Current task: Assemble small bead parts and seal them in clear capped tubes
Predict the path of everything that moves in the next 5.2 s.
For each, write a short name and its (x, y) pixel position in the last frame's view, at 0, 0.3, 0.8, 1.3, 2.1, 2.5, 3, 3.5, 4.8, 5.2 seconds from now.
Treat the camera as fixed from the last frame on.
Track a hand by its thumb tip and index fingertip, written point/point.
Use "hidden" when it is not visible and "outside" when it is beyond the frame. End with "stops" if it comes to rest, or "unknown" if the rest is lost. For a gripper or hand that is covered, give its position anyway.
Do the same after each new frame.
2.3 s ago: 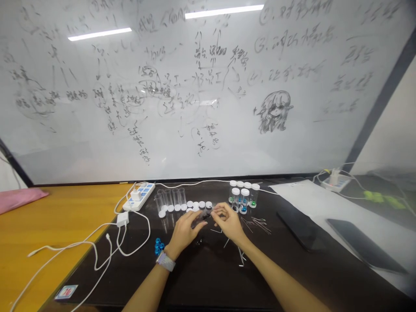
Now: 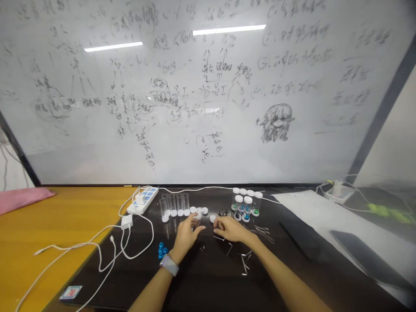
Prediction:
clear plastic tube: (201, 221) (201, 221) (208, 224) (207, 224) (205, 218) (205, 220) (206, 219) (206, 218) (207, 222) (247, 209)
white tube cap: (213, 218) (213, 218) (213, 218) (213, 220) (213, 224) (213, 217) (214, 215) (213, 211) (213, 211) (252, 199)
small silver hex key: (219, 238) (215, 237) (213, 221) (210, 221) hidden hidden hidden hidden hidden hidden
left hand: (204, 226)/(200, 215) (204, 228)/(201, 219) (206, 233)/(206, 222) (210, 234)/(208, 222) (202, 224)/(201, 214) (204, 226)/(204, 215) (203, 226)/(204, 214) (204, 225)/(205, 213) (211, 227)/(210, 222) (205, 220)/(206, 219)
right hand: (217, 231)/(217, 228) (219, 235)/(219, 238) (217, 220)/(216, 224) (215, 215)/(216, 217) (215, 224)/(213, 225) (215, 221)/(214, 211) (216, 219)/(211, 211) (212, 223)/(212, 209) (212, 221)/(213, 205) (249, 204)/(248, 196)

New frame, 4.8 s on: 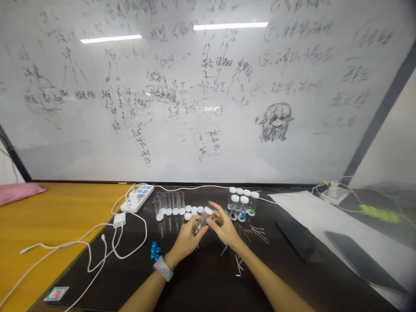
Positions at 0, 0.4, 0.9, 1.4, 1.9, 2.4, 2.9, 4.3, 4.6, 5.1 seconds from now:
clear plastic tube: (202, 222) (242, 209) (253, 210) (249, 209) stops
white tube cap: (208, 211) (249, 200) (255, 201) (251, 199) stops
blue metallic bead: hidden hidden hidden hidden hidden hidden hidden (202, 218) (201, 217) (209, 227)
left hand: (206, 227)/(206, 222) (200, 220)/(201, 219) (200, 220)/(201, 222) (200, 220)/(201, 222) (199, 220)/(201, 222) (184, 213)/(185, 218) (162, 246)/(162, 245) (204, 217)/(203, 215) (206, 220)/(204, 215) (214, 232)/(212, 225)
right hand: (207, 221)/(209, 204) (245, 204)/(244, 196) (253, 204)/(254, 197) (247, 206)/(252, 196) (243, 217)/(251, 213) (238, 218)/(243, 219) (226, 226)/(227, 225) (235, 224)/(236, 226) (218, 216)/(215, 215) (217, 213)/(213, 213)

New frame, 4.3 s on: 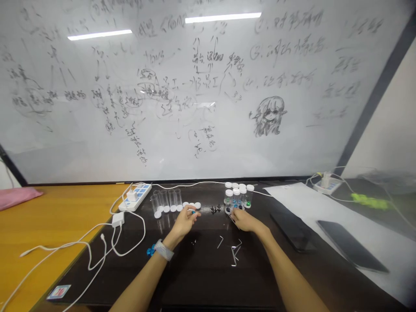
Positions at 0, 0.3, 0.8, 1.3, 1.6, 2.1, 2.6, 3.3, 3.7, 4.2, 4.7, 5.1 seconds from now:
blue metallic bead: (198, 213) (197, 213) (205, 221) (205, 223) (207, 223) (208, 226) (204, 220) stops
thin metal pin: hidden (211, 212) (207, 216) (207, 217) (208, 217) (209, 220) (204, 212) (204, 212) (203, 213) hidden hidden hidden
left hand: (200, 212)/(199, 211) (202, 215)/(200, 211) (210, 226)/(208, 219) (211, 227)/(209, 221) (211, 228)/(209, 221) (212, 230)/(209, 224) (207, 223)/(206, 218) stops
right hand: (231, 217)/(232, 220) (213, 211)/(210, 210) (212, 207)/(208, 208) (212, 208)/(208, 209) (210, 209)/(207, 211) (209, 210)/(206, 212) (223, 214)/(221, 216) (227, 224)/(225, 226) (212, 214)/(215, 220) (208, 214)/(208, 220) (209, 215)/(208, 215) (210, 217)/(208, 214)

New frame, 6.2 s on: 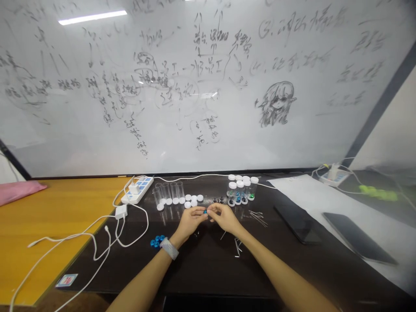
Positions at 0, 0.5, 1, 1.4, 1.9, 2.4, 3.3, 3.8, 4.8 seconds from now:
tiny dark screw: hidden hidden (200, 247) (202, 251) (203, 211) (207, 210) hidden hidden hidden
right hand: (207, 211)/(207, 212) (201, 254)/(199, 243) (207, 245)/(204, 244) (204, 252)/(203, 250) (204, 216)/(203, 219) (208, 209)/(206, 211) (209, 210)/(208, 214) (209, 211)/(207, 215) (208, 209)/(207, 211)

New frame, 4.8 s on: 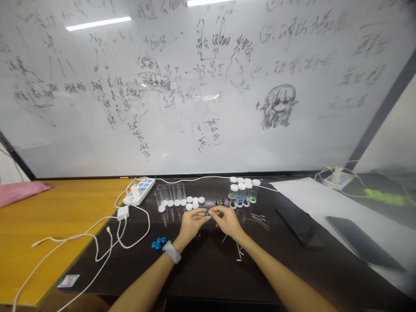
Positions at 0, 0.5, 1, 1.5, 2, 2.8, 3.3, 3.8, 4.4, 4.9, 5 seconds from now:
small silver hex key: (224, 239) (224, 239) (224, 239) (225, 238) (214, 221) (211, 209) (209, 209) (207, 208) (210, 209) (211, 213) (211, 213)
right hand: (210, 211)/(208, 213) (211, 214)/(207, 217) (211, 212)/(207, 216) (227, 235)/(225, 234) (219, 222)/(218, 224) (214, 210)/(212, 207) (212, 209)/(209, 207) (210, 211)/(209, 210) (211, 210)/(211, 208) (212, 214)/(210, 217) (213, 214)/(210, 217)

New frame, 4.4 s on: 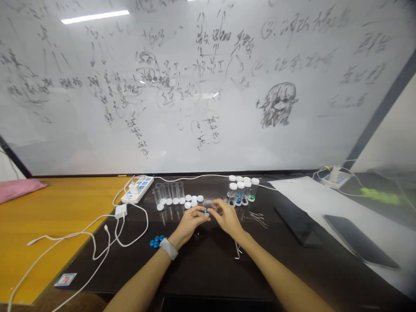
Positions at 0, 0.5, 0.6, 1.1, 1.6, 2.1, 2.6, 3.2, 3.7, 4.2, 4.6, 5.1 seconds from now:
right hand: (209, 209)/(209, 207) (211, 213)/(209, 216) (211, 213)/(209, 215) (211, 212)/(209, 215) (211, 212)/(208, 214) (211, 212)/(209, 215) (211, 213)/(209, 215) (210, 212)/(210, 215) (211, 211)/(208, 214) (210, 213)/(209, 215) (210, 213)/(209, 217) (208, 210)/(209, 219)

